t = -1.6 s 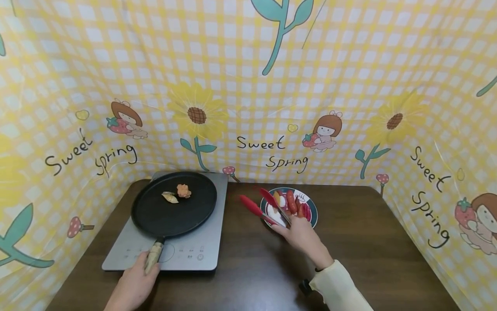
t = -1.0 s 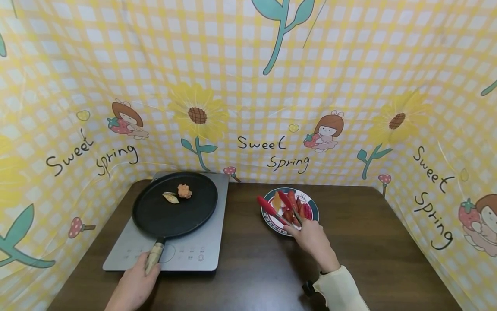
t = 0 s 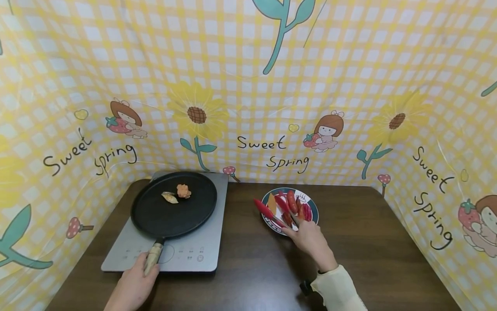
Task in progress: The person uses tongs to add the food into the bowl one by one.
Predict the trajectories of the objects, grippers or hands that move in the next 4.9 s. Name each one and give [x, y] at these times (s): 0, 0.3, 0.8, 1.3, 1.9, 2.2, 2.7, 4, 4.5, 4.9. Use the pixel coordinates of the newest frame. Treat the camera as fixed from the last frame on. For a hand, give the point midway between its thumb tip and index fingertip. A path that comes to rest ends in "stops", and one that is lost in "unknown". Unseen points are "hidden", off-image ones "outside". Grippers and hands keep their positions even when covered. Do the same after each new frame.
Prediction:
red-tipped metal tongs: [283, 217] [285, 218] [285, 220] [284, 222] [283, 226] [285, 226] [287, 226] [286, 216] [273, 211] [253, 211]
flat yellow food slice: [272, 203] [272, 203] [271, 203] [270, 204] [266, 210] [263, 210] [266, 209] [266, 193] [251, 188] [229, 187]
right hand: [278, 223] [281, 228] [281, 232] [279, 231] [282, 239] [284, 240] [287, 238] [286, 232] [274, 227] [256, 226]

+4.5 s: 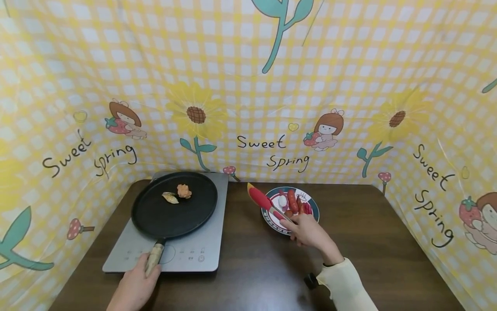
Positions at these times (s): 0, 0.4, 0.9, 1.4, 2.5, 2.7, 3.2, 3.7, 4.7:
red-tipped metal tongs: [273, 210] [254, 210] [228, 214] [211, 216] [192, 220] [188, 222] [183, 222] [183, 219] [179, 216]
flat yellow food slice: [251, 187] [230, 188] [201, 194] [184, 199] [164, 207] [162, 209] [158, 209] [157, 207] [154, 205]
right hand: [275, 227] [256, 226] [234, 229] [218, 231] [200, 233] [198, 234] [194, 233] [192, 229] [189, 226]

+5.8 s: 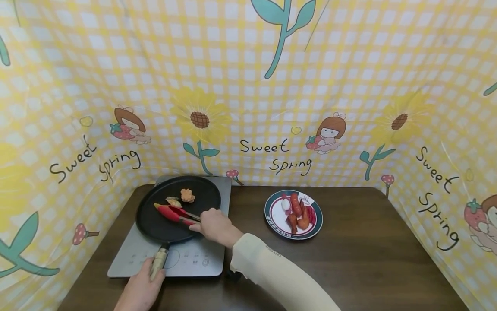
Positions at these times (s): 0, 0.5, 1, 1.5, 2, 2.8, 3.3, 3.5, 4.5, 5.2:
red-tipped metal tongs: [183, 217] [182, 215] [182, 214] [178, 216] [178, 216] [206, 203] [242, 201] [254, 201] [297, 208] [302, 226]
flat yellow food slice: [158, 206] [158, 204] [158, 203] [163, 206] [160, 208] [156, 218] stops
right hand: [191, 228] [189, 226] [189, 226] [186, 227] [188, 227] [214, 216] [246, 214] [258, 215] [299, 222] [308, 242]

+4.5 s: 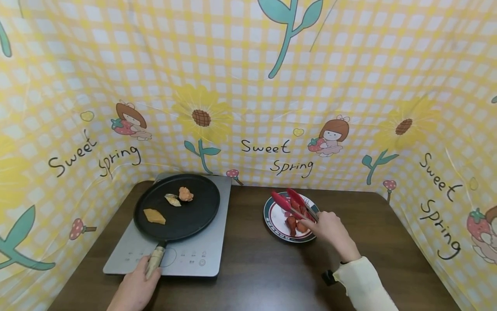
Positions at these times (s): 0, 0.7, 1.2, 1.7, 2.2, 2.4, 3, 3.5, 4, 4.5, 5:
red-tipped metal tongs: [297, 210] [301, 229] [300, 232] [302, 234] [303, 236] [301, 235] [302, 229] [302, 227] [300, 222] [294, 216] [283, 214]
right hand: [298, 224] [306, 246] [304, 248] [307, 250] [308, 250] [305, 248] [304, 245] [303, 245] [301, 241] [293, 235] [283, 232]

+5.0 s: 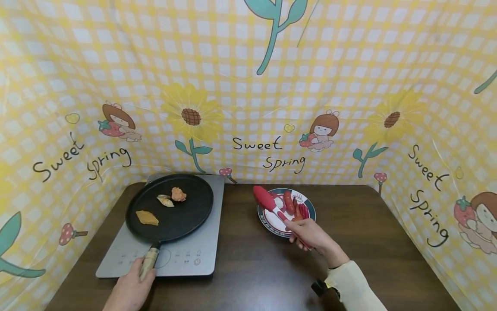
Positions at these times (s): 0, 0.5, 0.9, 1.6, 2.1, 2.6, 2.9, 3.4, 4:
red-tipped metal tongs: [276, 211] [259, 208] [246, 208] [226, 209] [217, 208] [213, 206] [212, 205] [211, 203] [208, 201]
right hand: [277, 228] [260, 225] [248, 224] [229, 225] [220, 224] [217, 222] [216, 221] [215, 217] [211, 214]

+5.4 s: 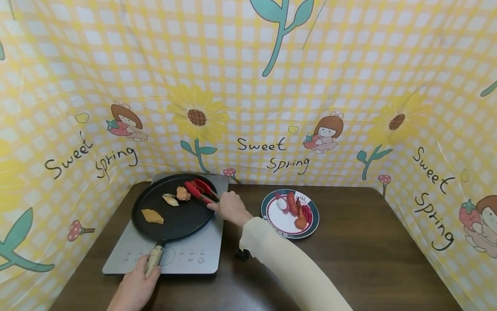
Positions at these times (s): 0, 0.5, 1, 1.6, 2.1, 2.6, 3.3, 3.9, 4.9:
red-tipped metal tongs: [207, 196] [201, 196] [201, 196] [211, 194] [210, 198] [206, 197] [232, 197] [269, 203] [296, 215]
right hand: [208, 208] [203, 209] [203, 208] [213, 208] [214, 212] [210, 210] [236, 211] [270, 217] [294, 230]

